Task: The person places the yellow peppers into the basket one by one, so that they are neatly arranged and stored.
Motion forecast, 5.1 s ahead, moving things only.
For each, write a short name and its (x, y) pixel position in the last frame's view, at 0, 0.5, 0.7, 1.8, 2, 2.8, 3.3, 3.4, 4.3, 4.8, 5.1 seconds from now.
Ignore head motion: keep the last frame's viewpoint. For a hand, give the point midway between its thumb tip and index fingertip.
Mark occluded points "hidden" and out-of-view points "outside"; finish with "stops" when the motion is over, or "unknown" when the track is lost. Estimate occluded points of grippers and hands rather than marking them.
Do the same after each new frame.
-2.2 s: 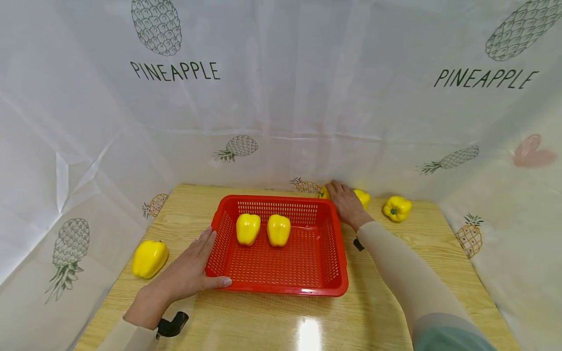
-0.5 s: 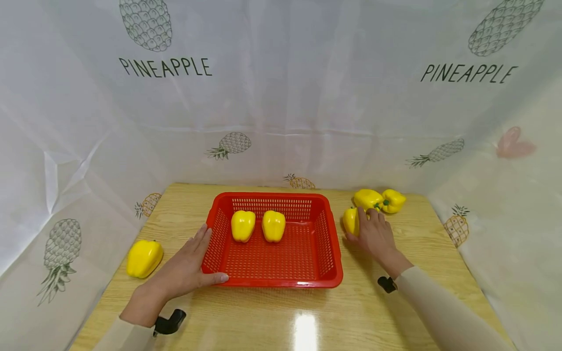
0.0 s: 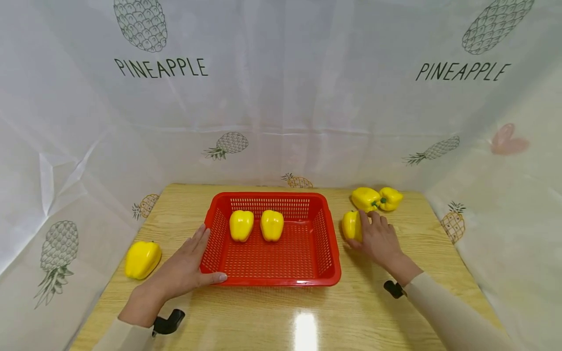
yellow bell pepper: (352, 225) (352, 227) (351, 226) (352, 223) (351, 222) (348, 221) (348, 220) (348, 220) (314, 203) (304, 213) (300, 217)
right hand: (358, 228) (357, 228) (355, 227) (356, 226) (355, 224) (351, 224) (351, 223) (351, 222) (316, 205) (306, 216) (302, 221)

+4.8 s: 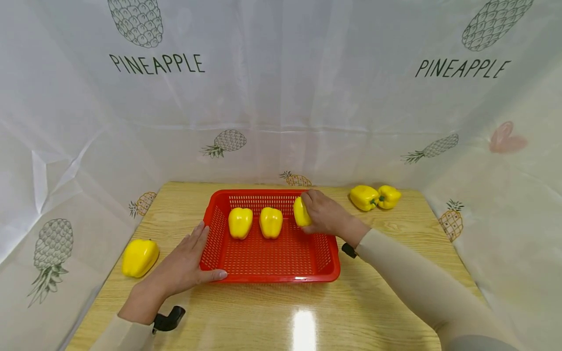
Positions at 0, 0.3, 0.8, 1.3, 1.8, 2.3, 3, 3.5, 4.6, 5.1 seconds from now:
yellow bell pepper: (302, 212) (298, 215) (295, 218) (295, 221) (296, 222) stops
right hand: (304, 215) (301, 219) (296, 220) (296, 224) (298, 227) (298, 227) (298, 226) (297, 226) (329, 197) (370, 192)

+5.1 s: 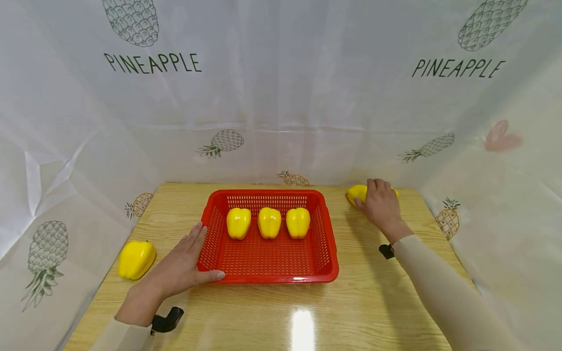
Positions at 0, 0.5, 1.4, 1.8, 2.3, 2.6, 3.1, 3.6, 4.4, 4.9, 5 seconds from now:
yellow bell pepper: (358, 195) (357, 196) (356, 197) (353, 203) (352, 211) (352, 212) (350, 209) stops
right hand: (367, 191) (369, 195) (368, 200) (366, 204) (365, 209) (363, 208) (356, 209) (354, 211) stops

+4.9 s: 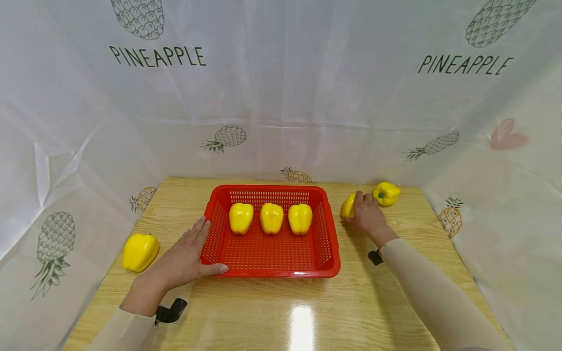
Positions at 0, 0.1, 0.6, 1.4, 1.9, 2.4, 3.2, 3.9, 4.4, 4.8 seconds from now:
yellow bell pepper: (349, 208) (348, 208) (346, 208) (345, 201) (319, 200) (275, 209) (236, 241) (234, 246) stops
right hand: (354, 209) (354, 208) (352, 208) (351, 202) (321, 200) (276, 212) (237, 243) (234, 248) stops

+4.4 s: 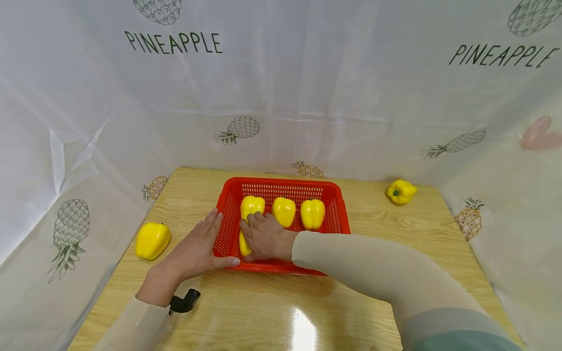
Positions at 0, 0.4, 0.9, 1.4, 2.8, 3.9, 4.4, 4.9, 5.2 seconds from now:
right hand: (243, 245) (242, 245) (243, 246) (240, 243) (246, 242) (310, 199) (366, 186) (400, 188) (411, 190)

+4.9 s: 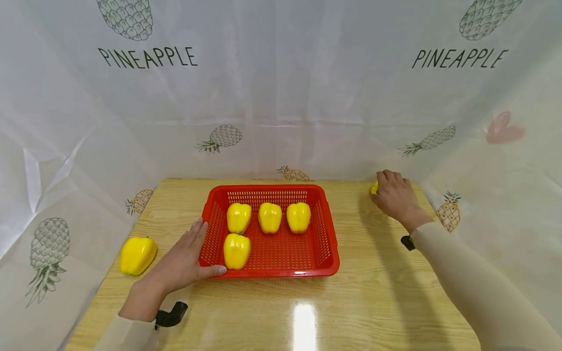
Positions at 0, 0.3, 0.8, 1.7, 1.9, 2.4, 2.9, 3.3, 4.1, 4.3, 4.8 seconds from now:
yellow bell pepper: (376, 188) (380, 189) (378, 191) (377, 194) (378, 194) (381, 197) (381, 200) (374, 203) (373, 208) stops
right hand: (380, 186) (391, 188) (390, 189) (390, 193) (391, 194) (393, 198) (389, 204) (385, 209) (381, 210) stops

